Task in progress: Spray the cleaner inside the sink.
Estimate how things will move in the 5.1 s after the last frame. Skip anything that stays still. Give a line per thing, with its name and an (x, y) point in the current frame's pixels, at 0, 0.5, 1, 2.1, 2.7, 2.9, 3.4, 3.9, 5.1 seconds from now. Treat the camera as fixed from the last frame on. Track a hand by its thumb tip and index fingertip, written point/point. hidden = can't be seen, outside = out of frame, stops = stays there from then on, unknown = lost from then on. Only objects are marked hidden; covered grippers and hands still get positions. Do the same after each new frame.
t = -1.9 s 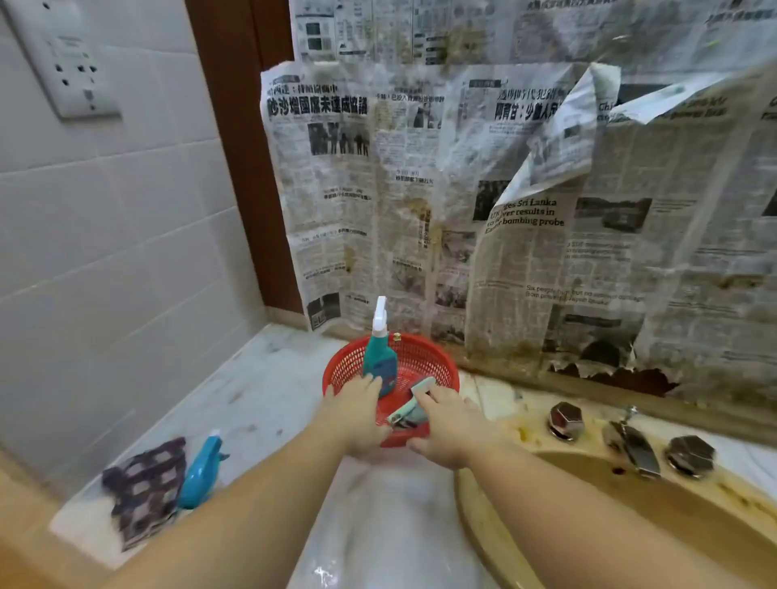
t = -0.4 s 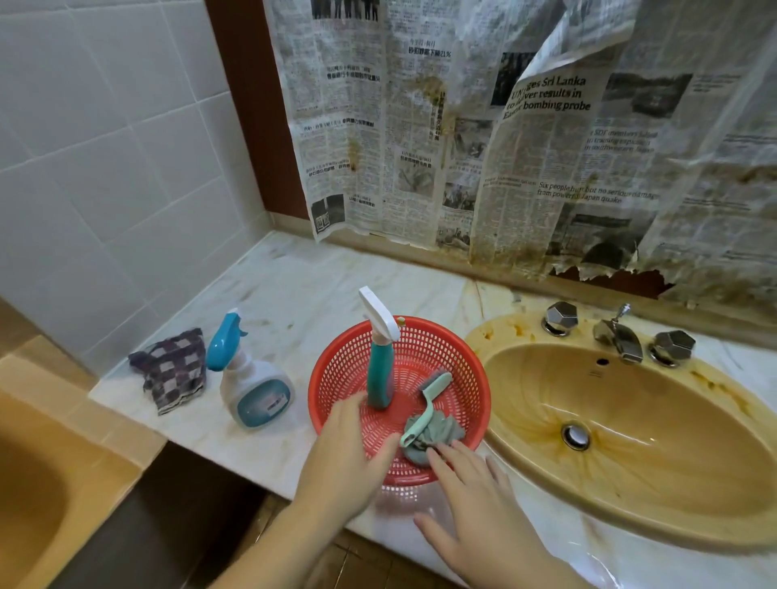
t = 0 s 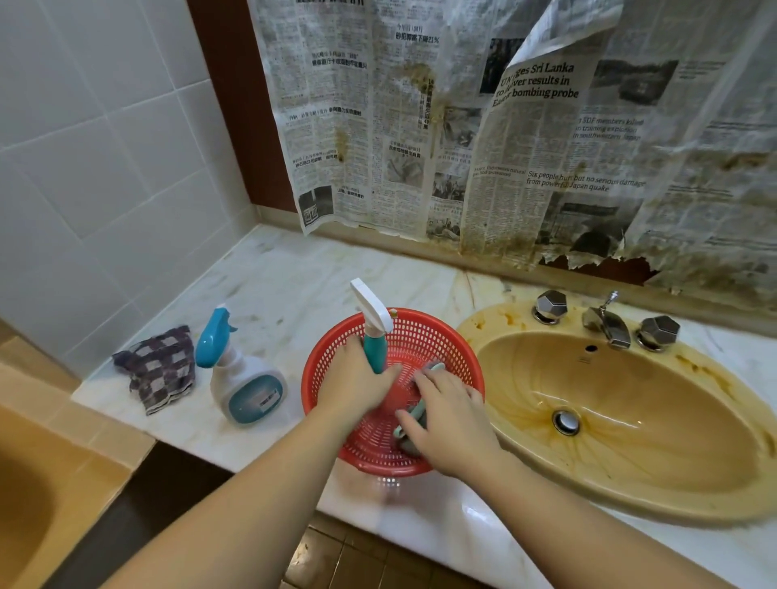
teal spray bottle with white trigger: (375, 346) (430, 340) (539, 413) (640, 465) (694, 478) (703, 494) outside outside (553, 443)
left hand: (402, 365)/(370, 343) (420, 373)/(420, 361) (476, 449)/(464, 421) (507, 476)/(507, 454) (502, 459)/(477, 424) (509, 464)/(472, 414) (500, 457)/(464, 393) stops
right hand: (398, 406)/(414, 364) (411, 343)/(424, 322) (543, 346)/(542, 342) (671, 397)/(675, 400) (741, 406)/(730, 410) (751, 425)/(744, 422) outside (732, 552)/(724, 546) (552, 373)/(550, 371)

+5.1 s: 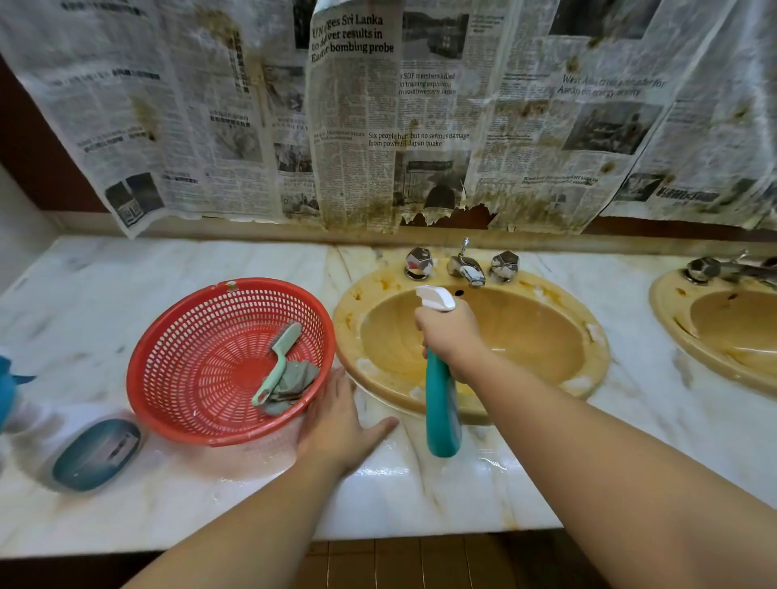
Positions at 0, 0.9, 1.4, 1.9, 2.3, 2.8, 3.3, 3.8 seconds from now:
teal spray bottle with white trigger: (439, 386) (546, 418) (597, 435) (560, 436) (593, 440) (466, 396) (311, 314) (202, 338)
left hand: (396, 417)/(351, 367) (396, 416)/(356, 375) (397, 417)/(355, 376) (397, 417)/(355, 376) (397, 417)/(355, 380) (457, 414)/(429, 392) (335, 322)/(317, 304) (225, 345)/(206, 334)
right hand: (425, 324)/(422, 321) (520, 354)/(519, 357) (574, 373)/(570, 374) (513, 379)/(508, 380) (563, 364)/(561, 374) (446, 327)/(452, 329) (328, 277)/(351, 260) (251, 385)/(258, 372)

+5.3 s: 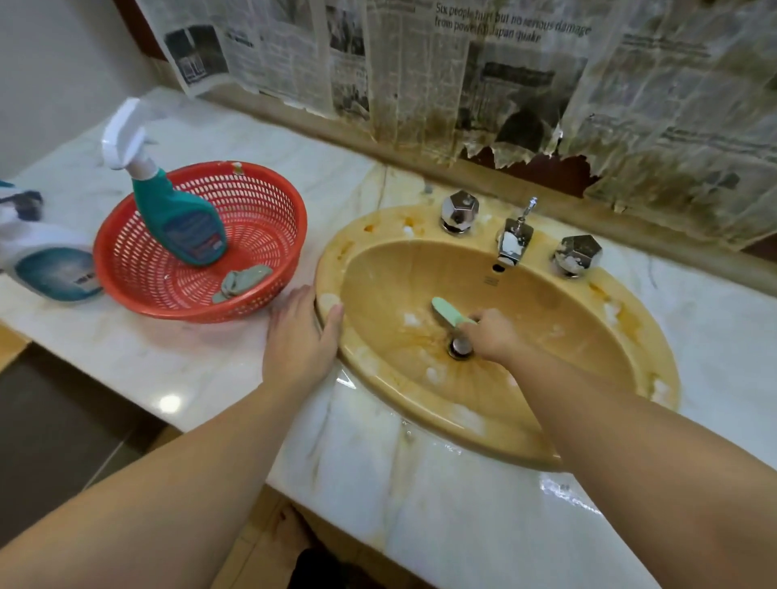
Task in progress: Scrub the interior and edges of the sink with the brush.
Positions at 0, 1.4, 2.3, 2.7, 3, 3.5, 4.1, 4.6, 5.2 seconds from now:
light green scrub brush: (459, 321) (463, 303) (453, 293) (415, 350) (394, 340) (374, 324) (403, 278) (447, 270) (389, 345)
left hand: (336, 304)/(322, 293) (335, 299)/(311, 279) stops
right hand: (463, 325)/(466, 335) (471, 309)/(475, 313) (459, 304)/(458, 304) (425, 347)/(421, 356) (405, 345)/(400, 354) (387, 326)/(378, 334) (400, 286)/(393, 285) (449, 279)/(447, 278) (397, 344)/(403, 357)

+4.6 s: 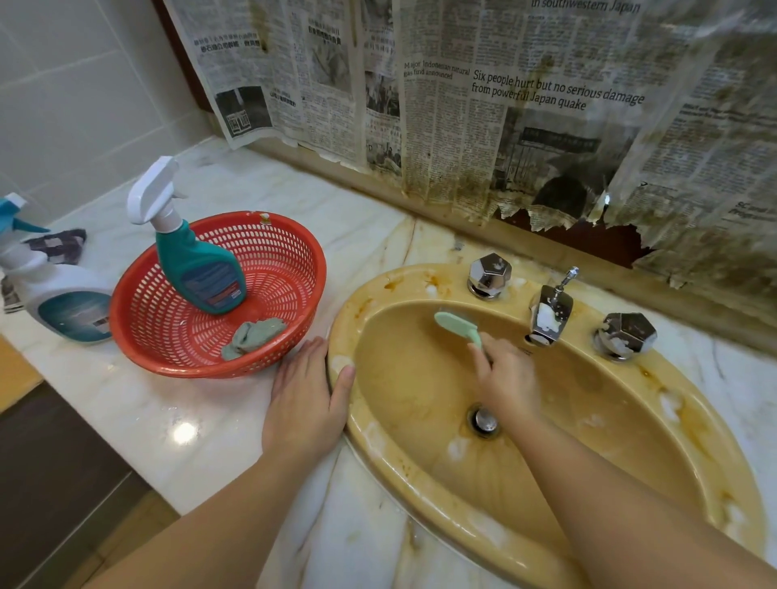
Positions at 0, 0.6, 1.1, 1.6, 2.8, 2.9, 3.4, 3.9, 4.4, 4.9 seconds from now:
light green scrub brush: (472, 335) (402, 418) (418, 386) (414, 434) (481, 444) (490, 412) (488, 425) (486, 435) (511, 418) (508, 421)
right hand: (475, 347)/(473, 344) (412, 417)/(417, 433) (421, 389)/(433, 411) (424, 440)/(433, 457) (488, 450)/(512, 459) (489, 419)/(500, 426) (501, 430)/(511, 436) (518, 446)/(505, 440) (529, 419)/(535, 422) (524, 428)/(532, 441)

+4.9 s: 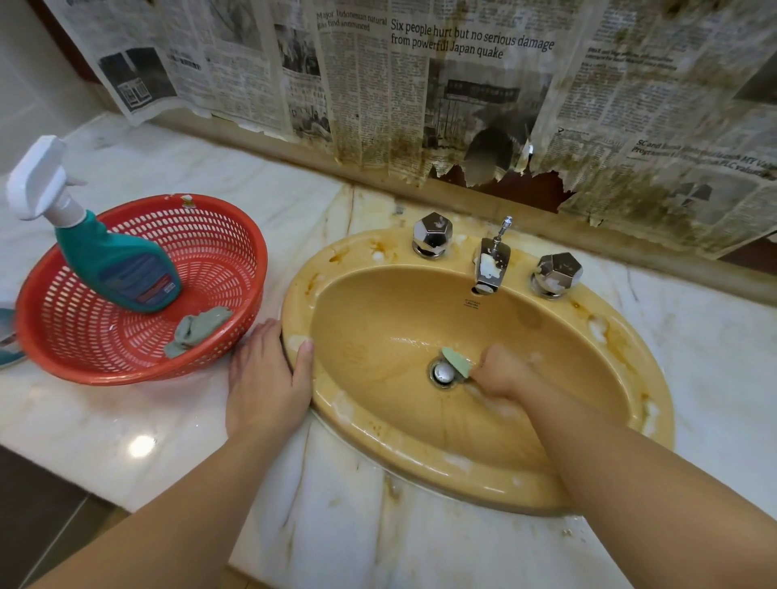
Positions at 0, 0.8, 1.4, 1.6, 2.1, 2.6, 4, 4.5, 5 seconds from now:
light green scrub brush: (465, 369) (465, 392) (454, 364) (448, 378) (452, 374) (451, 371) (554, 344) (574, 380) (555, 442)
right hand: (480, 372)/(488, 382) (467, 395)/(461, 396) (471, 367)/(472, 372) (443, 380)/(456, 387) (462, 372)/(463, 375) (466, 365)/(463, 364) (576, 373)/(563, 365) (608, 407)/(587, 410) (573, 431)/(591, 434)

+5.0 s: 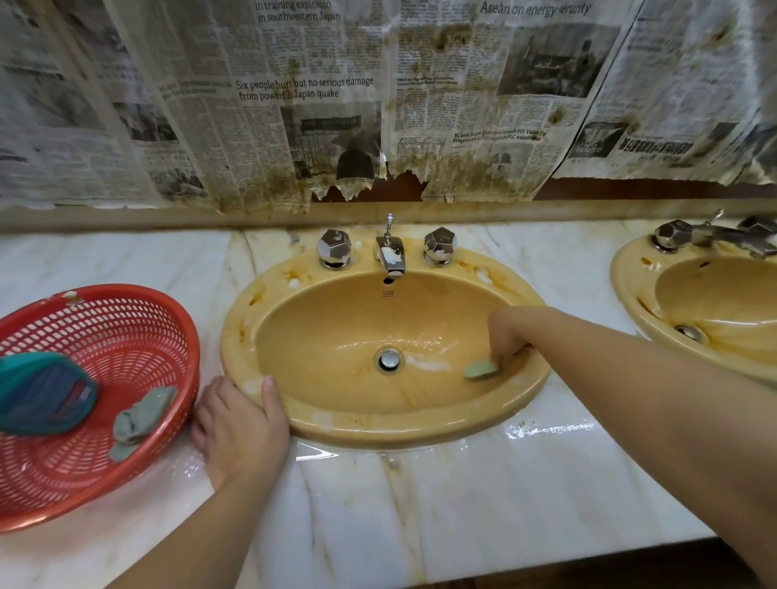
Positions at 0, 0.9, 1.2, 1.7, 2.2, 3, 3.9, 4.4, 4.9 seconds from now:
light green scrub brush: (489, 367) (428, 365) (419, 366) (389, 400) (445, 394) (467, 351) (475, 379) (489, 370) (495, 363)
left hand: (265, 384)/(226, 384) (264, 384)/(225, 384) (263, 383)/(226, 384) (262, 382)/(227, 383) (262, 383)/(230, 385) (466, 350)/(461, 356) (458, 381)/(458, 385) (476, 378)/(473, 386) (487, 371)/(489, 375)
right hand: (497, 353)/(508, 348) (445, 370)/(446, 371) (436, 370)/(434, 369) (404, 395)/(418, 386) (456, 382)/(468, 380) (472, 386)/(452, 364) (572, 409)/(576, 388) stops

